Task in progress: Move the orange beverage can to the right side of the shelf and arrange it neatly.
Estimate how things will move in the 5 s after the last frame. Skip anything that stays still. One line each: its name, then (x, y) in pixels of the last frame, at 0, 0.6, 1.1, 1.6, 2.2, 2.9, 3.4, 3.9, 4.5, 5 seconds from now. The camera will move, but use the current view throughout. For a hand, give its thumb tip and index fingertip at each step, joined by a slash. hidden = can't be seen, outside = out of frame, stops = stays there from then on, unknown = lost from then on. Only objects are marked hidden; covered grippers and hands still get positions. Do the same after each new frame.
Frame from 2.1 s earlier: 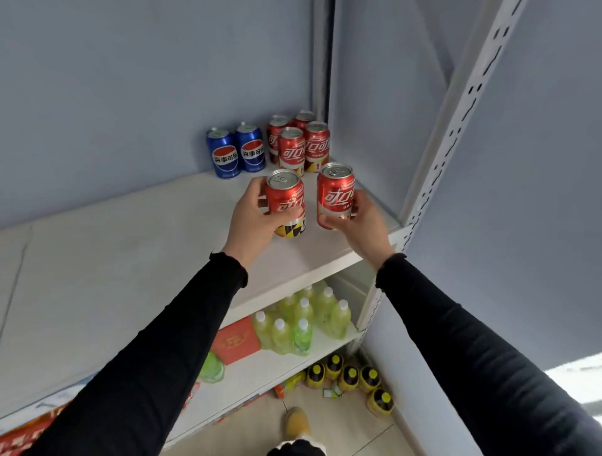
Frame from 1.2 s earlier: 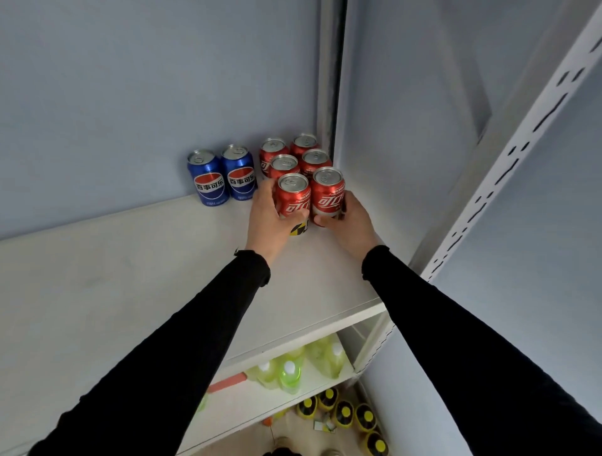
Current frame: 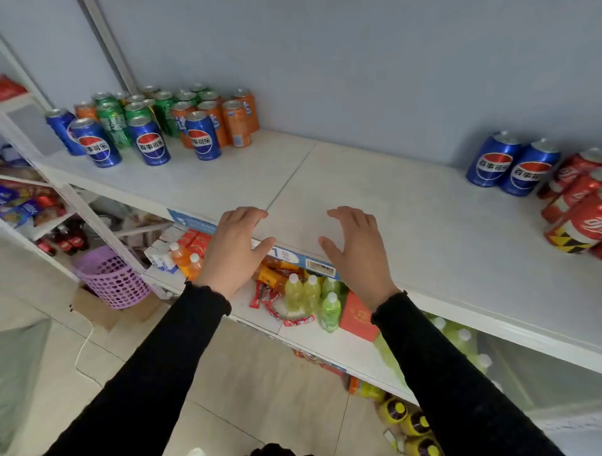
blue Pepsi can: (149, 141) (149, 141) (149, 141) (148, 136) (244, 153) (451, 191) (489, 177) (497, 173) stops
blue Pepsi can: (202, 135) (202, 135) (202, 135) (206, 133) (287, 157) (511, 209) (535, 187) (540, 182) stops
left hand: (270, 239)/(265, 216) (169, 196)/(160, 172) (155, 155)/(132, 133) (154, 136)/(143, 117) (246, 156)/(246, 134) (466, 197)/(462, 168) (503, 182)/(501, 156) (511, 181)/(507, 149) (386, 212)/(382, 192) (213, 205)/(210, 189)
right hand: (325, 238)/(331, 214) (211, 188)/(223, 164) (195, 153)/(219, 135) (190, 147)/(214, 132) (266, 171)/(296, 163) (479, 220)/(521, 211) (506, 198)/(544, 190) (513, 194)/(552, 184) (420, 219)/(432, 197) (247, 202)/(255, 180)

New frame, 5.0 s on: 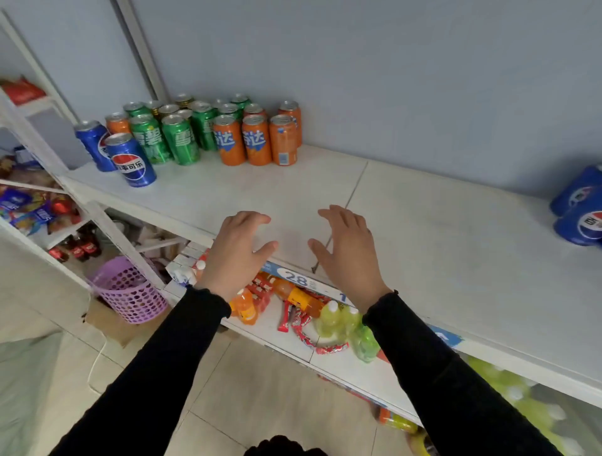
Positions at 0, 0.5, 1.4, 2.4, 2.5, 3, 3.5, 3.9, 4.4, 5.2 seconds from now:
blue Pepsi can: (95, 145) (95, 145) (98, 143) (314, 220) (359, 239) (562, 273) outside outside stops
blue Pepsi can: (131, 160) (131, 160) (133, 159) (359, 262) (415, 289) outside outside outside stops
left hand: (272, 242)/(268, 221) (156, 212)/(147, 192) (108, 145)/(89, 127) (311, 234)/(320, 194) (361, 256)/(368, 211) (586, 294)/(585, 243) outside outside outside/(597, 212) (267, 223)/(265, 204)
right hand: (314, 240)/(321, 213) (193, 204)/(202, 180) (117, 175)/(143, 154) (325, 270)/(371, 269) (375, 295)/(428, 295) (595, 321)/outside outside outside outside (319, 230)/(326, 211)

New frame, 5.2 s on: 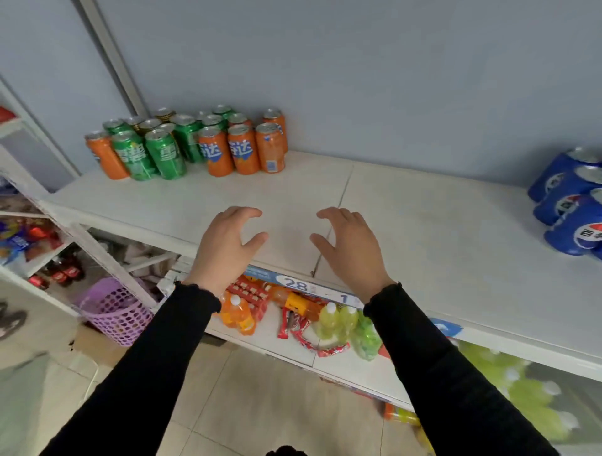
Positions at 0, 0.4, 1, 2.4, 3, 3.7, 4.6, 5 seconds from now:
orange Fanta can: (215, 150) (215, 150) (215, 149) (417, 176) (488, 164) stops
orange Fanta can: (244, 149) (244, 149) (241, 147) (475, 187) (525, 170) stops
orange Fanta can: (239, 121) (239, 121) (239, 121) (239, 121) (239, 121) (239, 121) (239, 121) (243, 135)
left hand: (263, 232)/(259, 213) (213, 198)/(204, 175) (219, 150)/(205, 130) (425, 183)/(421, 155) (496, 171)/(492, 147) (443, 181)/(440, 162) (238, 145)/(233, 125) (245, 132)/(240, 112)
right hand: (315, 234)/(320, 215) (250, 197)/(265, 175) (234, 169)/(256, 146) (448, 199)/(483, 194) (497, 184)/(534, 174) (470, 204)/(501, 183) (259, 162)/(290, 142) (252, 148)/(278, 143)

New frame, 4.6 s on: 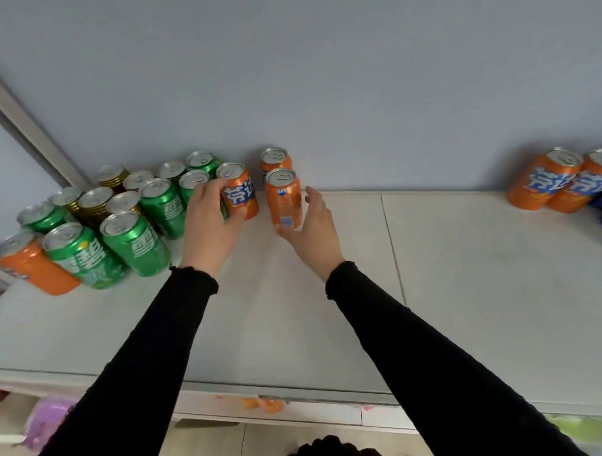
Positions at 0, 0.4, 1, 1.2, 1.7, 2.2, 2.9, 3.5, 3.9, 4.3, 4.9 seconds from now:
orange Fanta can: (284, 198) (279, 196) (290, 210) (290, 208) (470, 212) outside outside stops
orange Fanta can: (238, 190) (241, 192) (244, 212) (243, 210) (393, 212) (557, 208) (563, 198) stops
orange Fanta can: (276, 162) (276, 162) (276, 162) (276, 162) (276, 162) (276, 162) (276, 162) (276, 162) (276, 162) (275, 173) (231, 217)
orange Fanta can: (36, 264) (36, 264) (36, 264) (36, 264) (36, 264) (36, 264) (36, 264) (36, 264) (36, 264) (36, 264) (30, 278)
left hand: (242, 211)/(228, 185) (244, 189)/(228, 161) (249, 220)/(241, 180) (264, 224)/(234, 189) (412, 230)/(392, 187) (580, 225)/(554, 190) (566, 232)/(528, 192) (362, 268)/(354, 252) (191, 285)/(186, 269) (52, 295)/(36, 295) (48, 286)/(23, 261)
right hand: (277, 228)/(307, 192) (259, 209)/(290, 194) (278, 246)/(299, 200) (267, 234)/(298, 212) (443, 234)/(476, 211) (577, 231)/outside (590, 242)/outside (396, 271)/(395, 238) (268, 224)/(297, 195) (254, 194)/(283, 182) (215, 244)/(235, 217)

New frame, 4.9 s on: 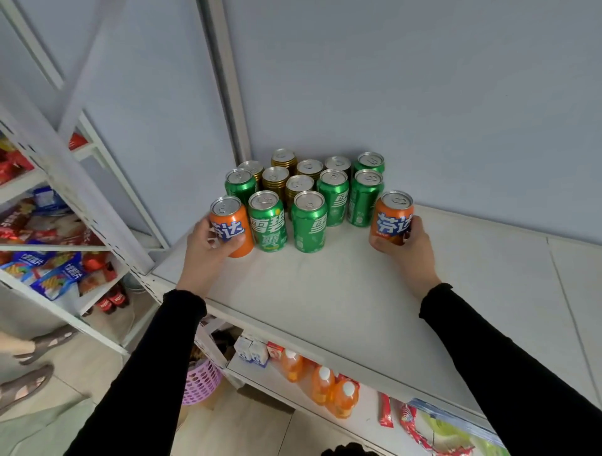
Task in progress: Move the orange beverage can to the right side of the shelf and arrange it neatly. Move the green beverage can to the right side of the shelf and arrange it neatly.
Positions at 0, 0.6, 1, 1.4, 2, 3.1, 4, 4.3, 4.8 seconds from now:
orange Fanta can: (391, 219) (534, 260) outside outside outside hidden hidden hidden outside
orange Fanta can: (231, 227) (421, 256) outside outside outside outside stops
green Sprite can: (309, 222) (309, 222) (309, 222) (309, 222) (309, 222) (309, 222) (314, 217) (367, 227) outside
green Sprite can: (366, 197) (366, 197) (366, 197) (366, 197) (366, 197) (366, 197) (361, 203) (419, 218) outside
left hand: (245, 237)/(224, 211) (448, 280)/(419, 240) outside outside outside (385, 298)/(372, 273) (332, 232)/(309, 196) (388, 244)/(360, 203) outside
right hand: (371, 240)/(394, 221) (503, 284)/(536, 265) outside outside outside (452, 293)/(457, 275) (347, 226)/(365, 206) (397, 239)/(419, 224) outside

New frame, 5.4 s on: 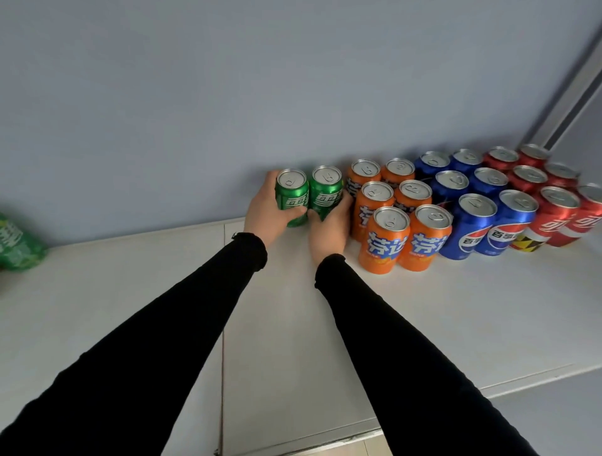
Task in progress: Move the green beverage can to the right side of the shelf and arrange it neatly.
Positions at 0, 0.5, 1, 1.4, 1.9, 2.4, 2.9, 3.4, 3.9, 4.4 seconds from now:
green Sprite can: outside outside outside outside outside (131, 280) (291, 231) (291, 220) (299, 227) (299, 227)
green Sprite can: outside outside outside outside outside (189, 254) (331, 223) (331, 217) (318, 224) hidden
left hand: (305, 213)/(289, 181) (259, 244)/(236, 212) outside outside outside (102, 311)/(81, 265) (306, 244)/(282, 212) (308, 237)/(284, 206) (207, 272)/(199, 249) outside
right hand: (311, 217)/(338, 190) (289, 240)/(316, 210) (49, 300)/(48, 273) outside outside (168, 277)/(208, 257) (310, 243)/(343, 225) (318, 247)/(348, 216) (237, 269)/(248, 240) outside/(28, 253)

